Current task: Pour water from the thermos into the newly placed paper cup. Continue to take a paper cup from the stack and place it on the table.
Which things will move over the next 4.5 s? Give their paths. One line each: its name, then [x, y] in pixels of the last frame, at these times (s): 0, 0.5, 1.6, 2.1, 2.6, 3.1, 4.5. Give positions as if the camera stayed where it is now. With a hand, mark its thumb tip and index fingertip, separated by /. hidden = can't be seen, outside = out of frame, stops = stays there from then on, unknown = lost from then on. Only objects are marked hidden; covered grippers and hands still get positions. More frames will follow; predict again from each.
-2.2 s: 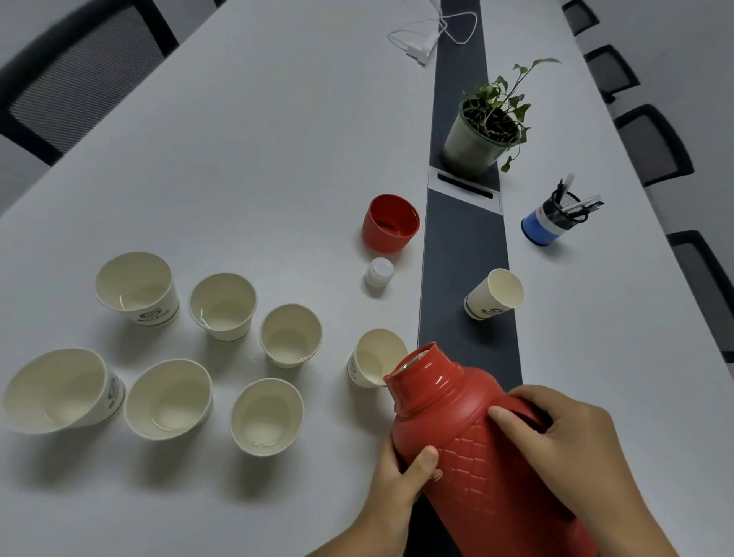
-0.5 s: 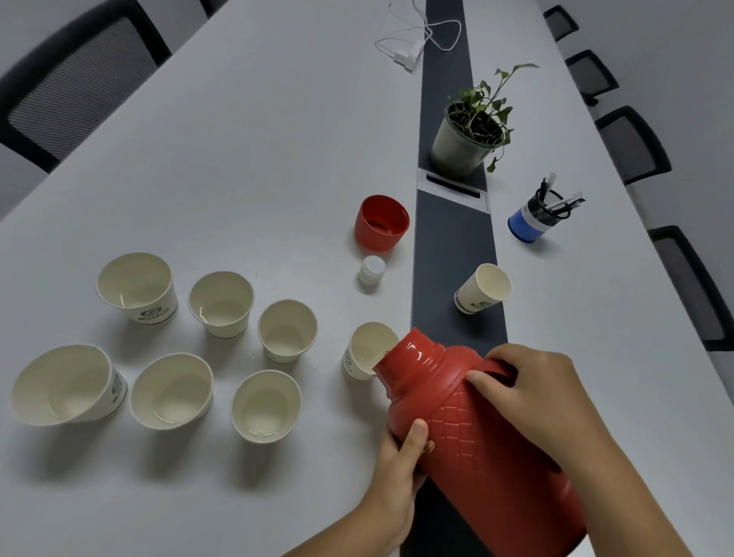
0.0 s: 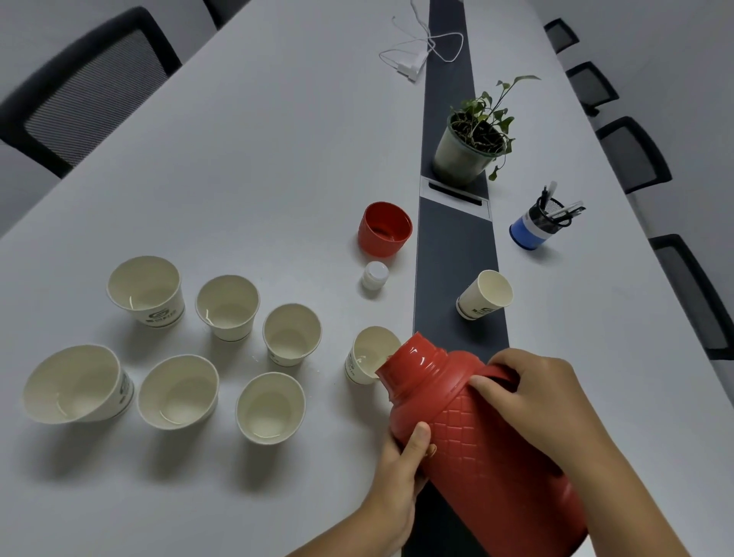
red thermos: [482, 448] [470, 443] [507, 317] [333, 206] [303, 216] stops
white paper cup: [485, 295] [485, 295] [485, 295] [485, 295] [485, 295] [485, 295] [444, 402]
left hand: [434, 422]/[421, 412] [437, 433]/[410, 412] [480, 360]/[448, 251] [317, 247]/[298, 173] [295, 261]/[275, 186] [353, 305]/[358, 274] [352, 482]/[344, 448]
right hand: [473, 377]/[481, 375] [480, 393]/[493, 395] [520, 367]/[546, 358] [371, 235]/[378, 229] [339, 255]/[347, 250] [431, 322]/[437, 308] [416, 436]/[435, 377]

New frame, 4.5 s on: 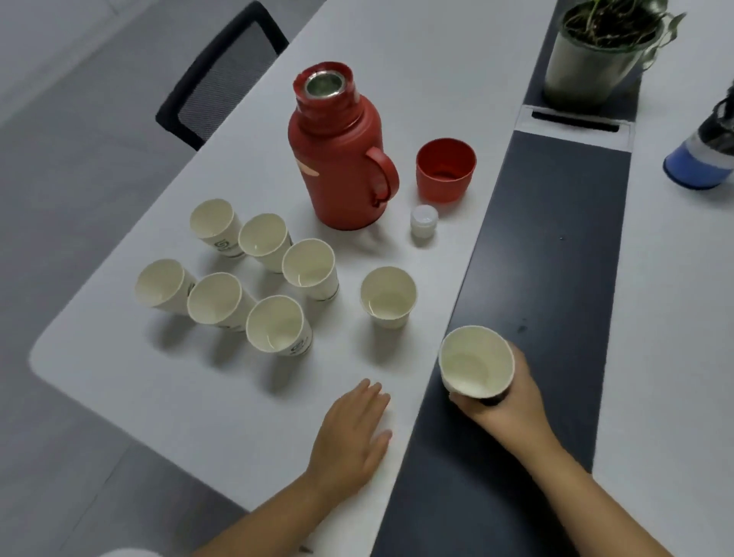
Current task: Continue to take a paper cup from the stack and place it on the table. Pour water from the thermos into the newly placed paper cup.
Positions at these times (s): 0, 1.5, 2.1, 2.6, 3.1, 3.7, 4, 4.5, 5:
red thermos: [338, 155] [351, 173] [314, 108] [284, 184] [393, 514] [411, 500] [424, 493] [441, 476] [442, 462]
white paper cup: [477, 365] hidden hidden [370, 356] stops
left hand: [385, 427]/[383, 395] [346, 198]/[308, 151] [314, 158]/[293, 98] [302, 277]/[284, 146] [424, 511]/[388, 382] [422, 480]/[398, 413] [428, 467]/[410, 416] [439, 452]/[428, 420] [439, 444]/[432, 413]
right hand: [448, 398]/[486, 340] [397, 209]/[408, 185] [399, 163]/[396, 160] [491, 268]/[452, 258] [544, 515]/[526, 527] [466, 454]/[466, 454] [473, 432]/[482, 433] [481, 409]/[495, 416] [469, 395]/[490, 406]

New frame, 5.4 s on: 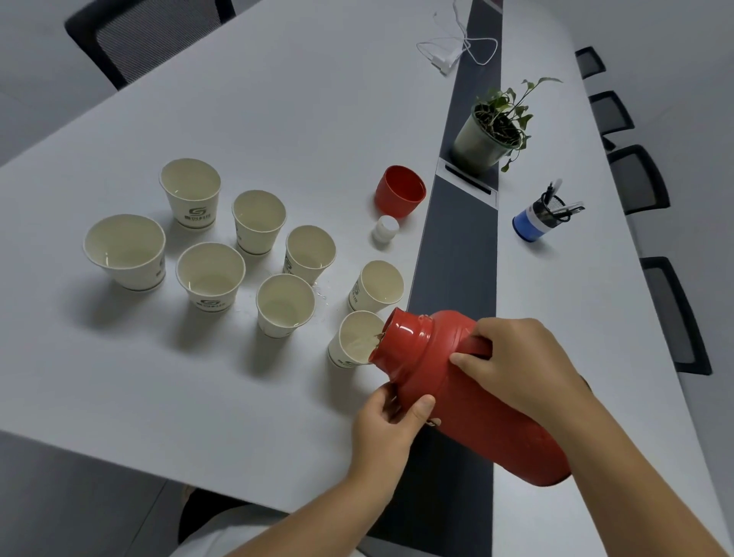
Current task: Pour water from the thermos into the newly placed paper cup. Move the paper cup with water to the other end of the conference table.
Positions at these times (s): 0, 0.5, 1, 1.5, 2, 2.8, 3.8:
red thermos: [468, 390] [468, 391] [464, 398] [451, 405] [463, 253] [331, 165] [334, 154]
left hand: [429, 393]/[413, 377] [429, 395]/[414, 378] [432, 408]/[405, 373] [431, 441]/[398, 343] [463, 288]/[438, 179] [324, 188]/[318, 119] [273, 376]/[247, 336]
right hand: [453, 352]/[480, 362] [453, 351]/[475, 359] [466, 372]/[481, 374] [483, 418]/[495, 411] [493, 290]/[509, 274] [351, 205]/[363, 201] [362, 391]/[383, 352]

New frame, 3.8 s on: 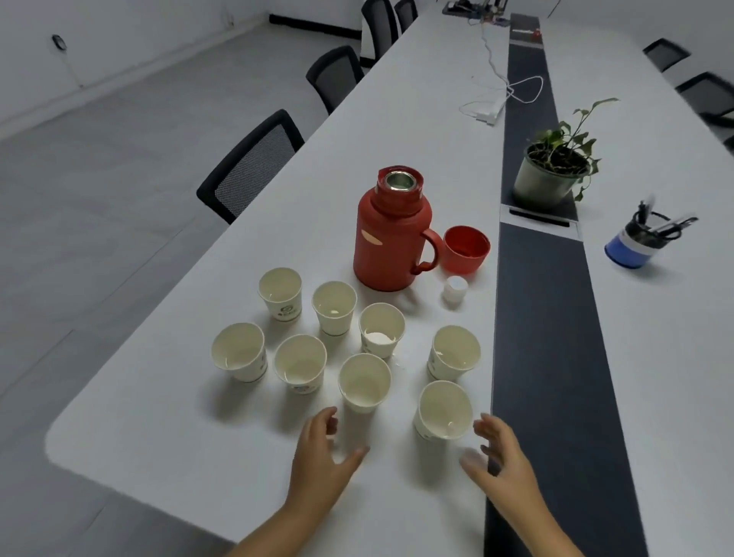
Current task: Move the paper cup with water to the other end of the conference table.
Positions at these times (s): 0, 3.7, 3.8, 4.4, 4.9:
white paper cup: [443, 411] hidden hidden hidden outside
white paper cup: [365, 382] hidden hidden hidden outside

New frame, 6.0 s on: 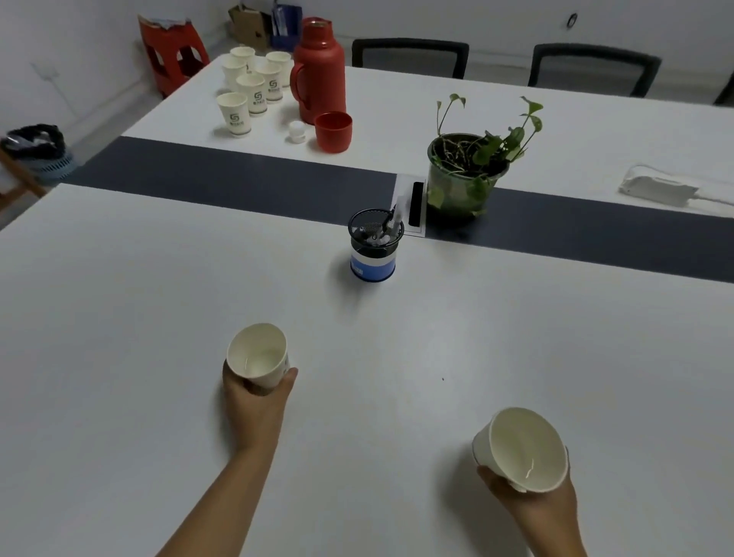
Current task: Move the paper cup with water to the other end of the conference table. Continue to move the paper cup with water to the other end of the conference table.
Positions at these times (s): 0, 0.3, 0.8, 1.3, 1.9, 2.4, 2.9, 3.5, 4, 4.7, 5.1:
white paper cup: [522, 450] [603, 463] outside outside outside outside outside outside stops
left hand: [295, 374]/[244, 354] [374, 449]/[344, 422] [518, 432]/[496, 397] [512, 434]/[489, 398] [513, 437]/[486, 402] [513, 437]/[488, 402] [512, 437]/[486, 402] [523, 455]/[513, 422] outside outside outside
right hand: [480, 480]/[513, 433] [532, 476]/[586, 444] outside outside [729, 397]/outside [728, 412]/outside [721, 420]/outside [709, 496]/outside outside outside outside

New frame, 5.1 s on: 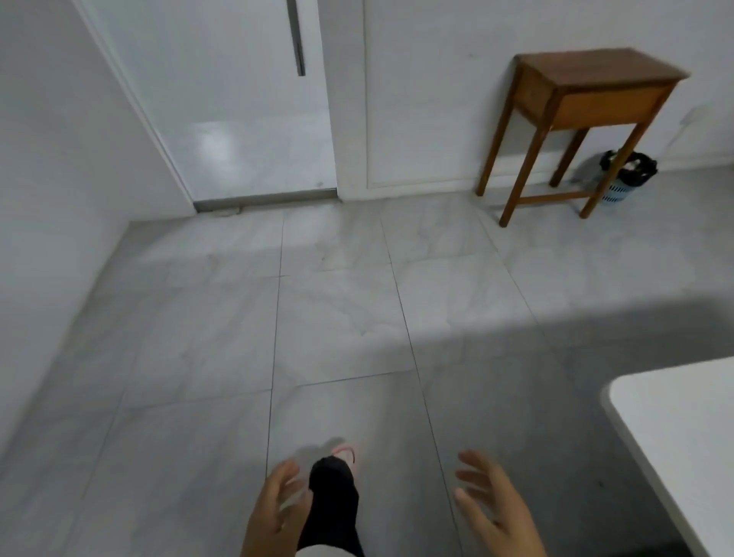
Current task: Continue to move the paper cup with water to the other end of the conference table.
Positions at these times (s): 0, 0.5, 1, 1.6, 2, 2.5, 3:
left hand: [304, 495]/[296, 464] [399, 319]/[405, 295] [546, 245]/[554, 228] [714, 261]/outside outside outside outside
right hand: [463, 501]/[467, 459] [520, 371]/[541, 351] [636, 311]/[666, 298] outside outside outside outside

